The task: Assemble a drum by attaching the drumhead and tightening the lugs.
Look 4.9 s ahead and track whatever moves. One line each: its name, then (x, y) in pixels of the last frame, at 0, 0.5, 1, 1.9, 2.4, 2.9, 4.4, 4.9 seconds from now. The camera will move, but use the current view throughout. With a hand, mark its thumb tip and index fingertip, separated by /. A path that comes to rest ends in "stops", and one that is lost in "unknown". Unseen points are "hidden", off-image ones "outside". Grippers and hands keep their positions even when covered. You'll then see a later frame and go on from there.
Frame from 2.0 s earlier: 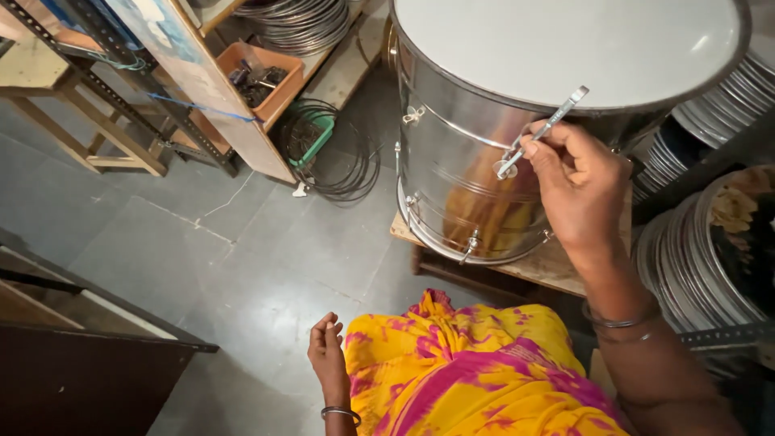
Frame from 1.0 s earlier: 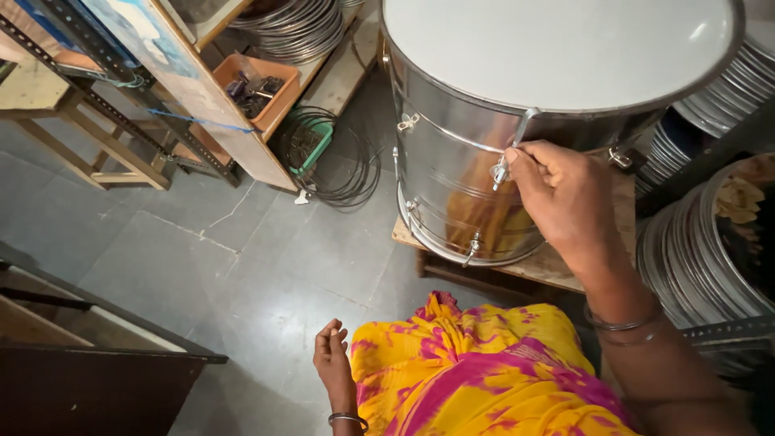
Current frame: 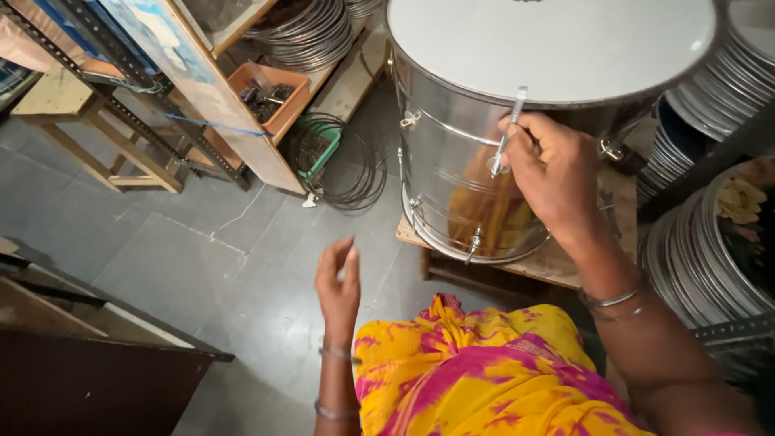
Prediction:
hooked metal tension rod: (510, 131) (516, 138) (513, 139) (508, 110) (527, 110) hidden (534, 110) hidden
left hand: (353, 253)/(350, 242) (524, 110)/(533, 87) (527, 113)/(521, 94) (517, 111)/(515, 82) (535, 114)/(529, 84) (540, 112)/(535, 81) (537, 116)/(538, 80) (538, 115)/(545, 86)
right hand: (515, 127)/(504, 123) (521, 136)/(511, 133) (625, 182)/(615, 180) (507, 235)/(508, 244) (520, 236)/(518, 240) (634, 260)/(627, 258) (577, 226)/(581, 224) (556, 248)/(548, 239)

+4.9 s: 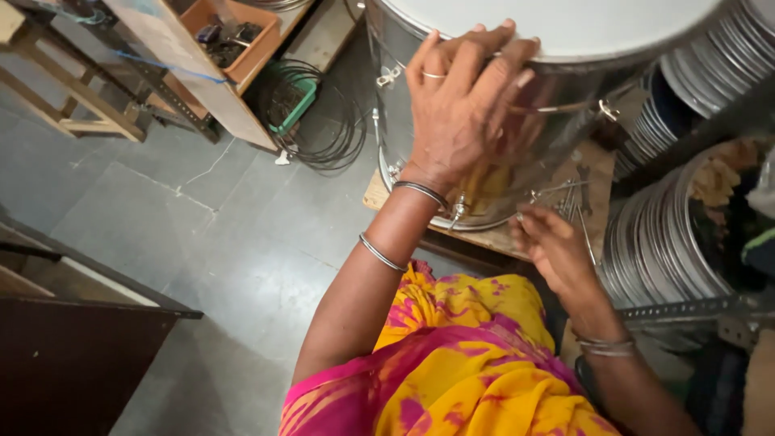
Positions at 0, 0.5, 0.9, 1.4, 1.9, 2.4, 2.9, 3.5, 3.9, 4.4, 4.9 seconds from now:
hooked metal tension rod: hidden hidden hidden hidden (514, 132) (519, 123) (541, 99) (524, 91) (520, 90) (519, 88) (527, 88)
small metal nut: (518, 217) (485, 153) (486, 148) (486, 145) (487, 144) (486, 142) (488, 140) (495, 129) (493, 130) (494, 126) hidden
left hand: (521, 76)/(532, 41) (534, 62)/(542, 29) (537, 62)/(545, 29) (536, 63)/(544, 29) (536, 66)/(546, 31) (541, 64)/(550, 31) (520, 87)/(505, 35) (505, 137)/(488, 136) (503, 134)/(489, 139) stops
right hand: (531, 223)/(524, 213) (496, 161)/(489, 152) (493, 153)/(488, 148) (494, 153)/(490, 147) (494, 151)/(494, 145) (497, 150)/(491, 145) (496, 146)/(490, 141) (498, 140)/(491, 135) (500, 141)/(491, 135) (503, 137)/(492, 133) (503, 161)/(497, 149)

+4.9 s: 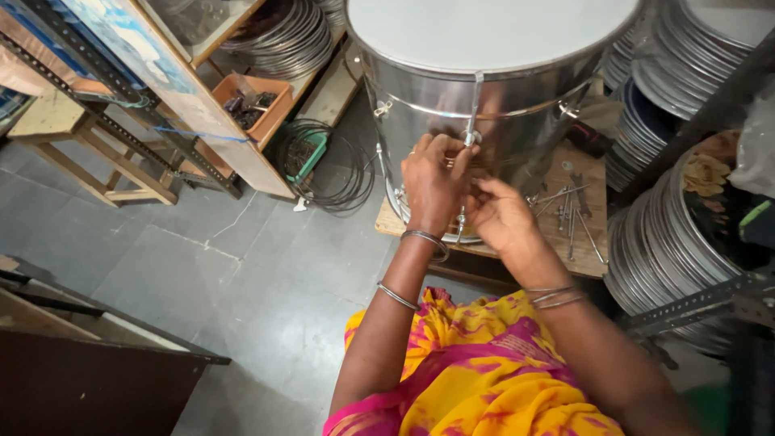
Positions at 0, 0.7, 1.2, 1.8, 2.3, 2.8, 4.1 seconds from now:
white drumhead with metal hoop: (494, 10) (494, 10) (494, 10) (494, 10) (477, 4) outside outside
left hand: (473, 148)/(462, 152) (474, 157)/(460, 157) (445, 153)/(443, 144) (366, 52)/(336, 27) (343, 38)/(323, 30) (328, 36)/(324, 24) (335, 27)/(320, 20)
right hand: (484, 178)/(478, 168) (512, 150)/(511, 152) (509, 96)/(517, 86) (687, 13)/(684, 9) outside outside outside

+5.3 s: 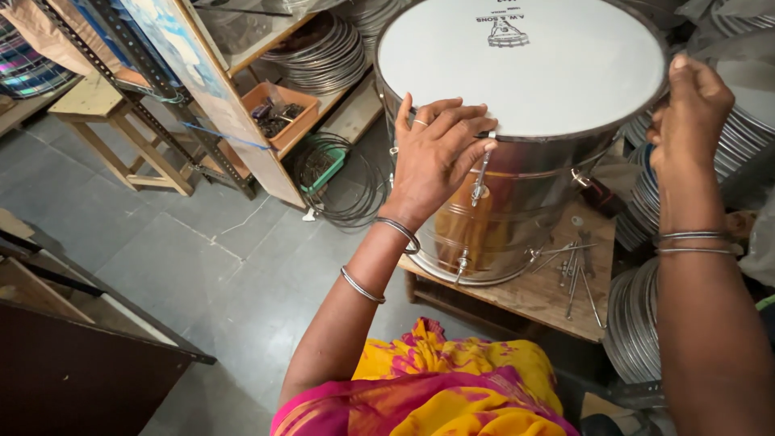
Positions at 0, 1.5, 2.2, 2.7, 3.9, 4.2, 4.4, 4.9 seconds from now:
left hand: (493, 149)/(494, 125) (470, 137)/(479, 122) (500, 141)/(494, 128) (500, 139)/(496, 124) (492, 134)/(496, 127) (505, 144)/(495, 129) stops
right hand: (676, 60)/(663, 64) (605, 128)/(611, 106) (609, 127)/(613, 109) (614, 126)/(617, 107) (609, 129)/(615, 110) (607, 130)/(613, 112) (607, 131)/(615, 111) (486, 294)/(483, 290)

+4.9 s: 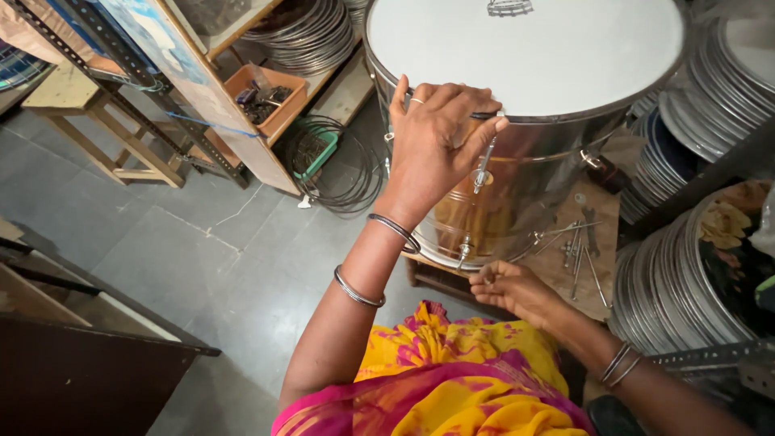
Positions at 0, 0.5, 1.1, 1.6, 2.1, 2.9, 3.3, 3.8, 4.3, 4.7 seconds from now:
small metal nut: hidden (482, 214) (477, 213) (477, 198) (478, 195) stops
white drumhead with metal hoop: (526, 36) (524, 41) (520, 45) (522, 44) (521, 49) (516, 61) (522, 51) stops
right hand: (486, 282)/(482, 277) (490, 217)/(481, 209) (485, 218)/(477, 208) (484, 208)/(482, 202) (487, 200)/(479, 197) (485, 197)/(473, 190) (488, 191)/(471, 196) (494, 189)/(470, 191) (486, 190)/(467, 187) (484, 195)/(460, 188)

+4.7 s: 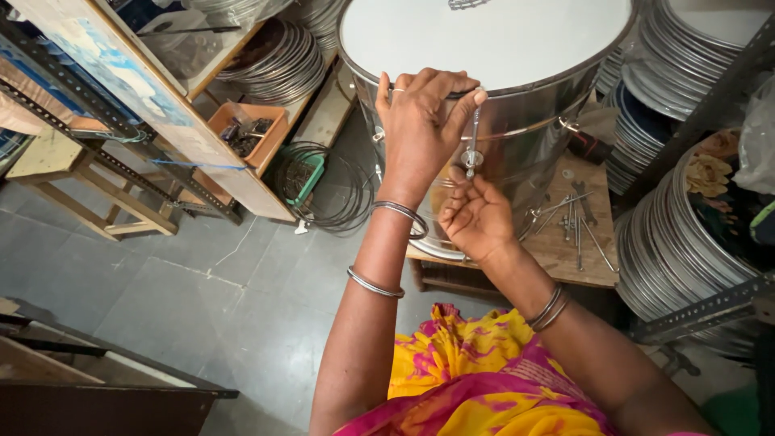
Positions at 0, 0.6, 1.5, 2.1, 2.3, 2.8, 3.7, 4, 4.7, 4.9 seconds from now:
right hand: (477, 176)/(453, 174) (482, 170)/(458, 171) (476, 174)/(461, 176) (476, 170)/(464, 180) (478, 174)/(457, 164) (473, 171)/(464, 181) (466, 179)/(495, 179) (458, 184)/(488, 178) (463, 175)/(491, 167) (491, 173)/(518, 169)

